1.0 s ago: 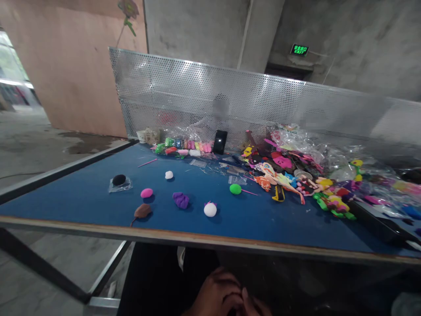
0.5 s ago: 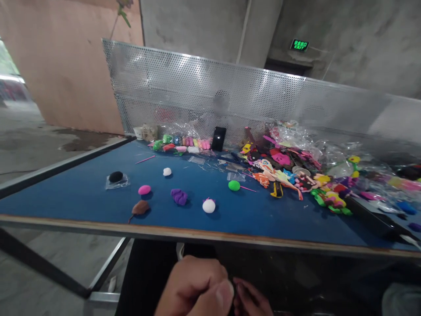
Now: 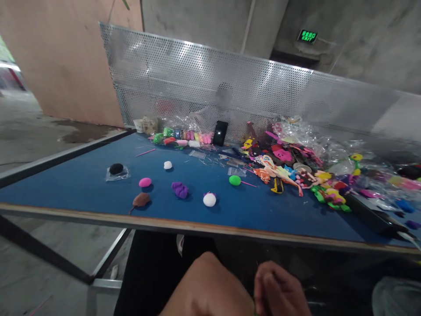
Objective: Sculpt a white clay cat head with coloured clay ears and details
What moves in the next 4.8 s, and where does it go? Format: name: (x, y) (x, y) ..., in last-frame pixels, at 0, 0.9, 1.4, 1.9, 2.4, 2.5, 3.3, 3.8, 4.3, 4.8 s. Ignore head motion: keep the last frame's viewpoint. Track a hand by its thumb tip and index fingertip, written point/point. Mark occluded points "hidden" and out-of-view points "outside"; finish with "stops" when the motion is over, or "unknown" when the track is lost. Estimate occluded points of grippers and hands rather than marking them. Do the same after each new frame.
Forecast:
thin brown clay strip: hidden hidden hidden hidden hidden hidden hidden (235, 204) (236, 200) (238, 190)
left hand: (237, 301)/outside (252, 301)/(246, 307) (253, 297)/(248, 305) (256, 300)/(250, 303) (255, 302)/(249, 306) (254, 302)/(248, 307) (256, 308)/(252, 308) (250, 305)/(249, 302) (240, 299)/(220, 302) (244, 201)/(245, 193)
right hand: (261, 269)/(255, 285) (241, 218)/(237, 205) (239, 218)/(235, 204) (240, 215)/(232, 200) (237, 217)/(230, 198) (237, 221)/(226, 201) (238, 225)/(225, 203) (240, 210)/(237, 204) (245, 201)/(241, 200) (246, 192)/(245, 188)

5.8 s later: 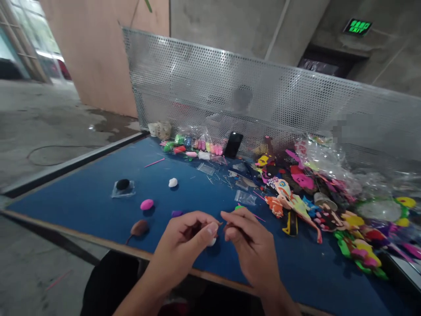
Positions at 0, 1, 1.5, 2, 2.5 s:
thin brown clay strip: (220, 224) (82, 222) (87, 220) (99, 216) (100, 208)
left hand: (215, 225)/(218, 234) (78, 225)/(82, 227) (85, 223)/(89, 224) (97, 217)/(99, 220) (102, 217)/(103, 213)
right hand: (226, 229)/(220, 218) (137, 234)/(126, 225) (136, 228)/(132, 235) (113, 240)/(126, 250) (132, 234)/(125, 219)

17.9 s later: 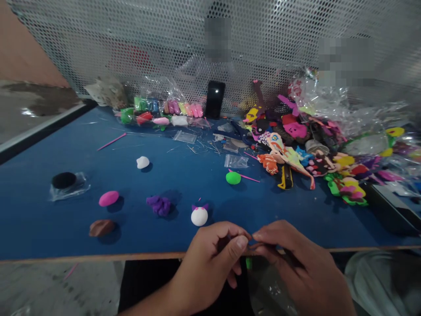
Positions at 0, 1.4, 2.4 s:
thin brown clay strip: (251, 237) (248, 231) (245, 230)
left hand: (247, 235)/(252, 246) (247, 232)/(250, 238) (249, 232)/(247, 233)
right hand: (261, 244)/(256, 243) (255, 239)/(251, 238) (254, 244)/(244, 238)

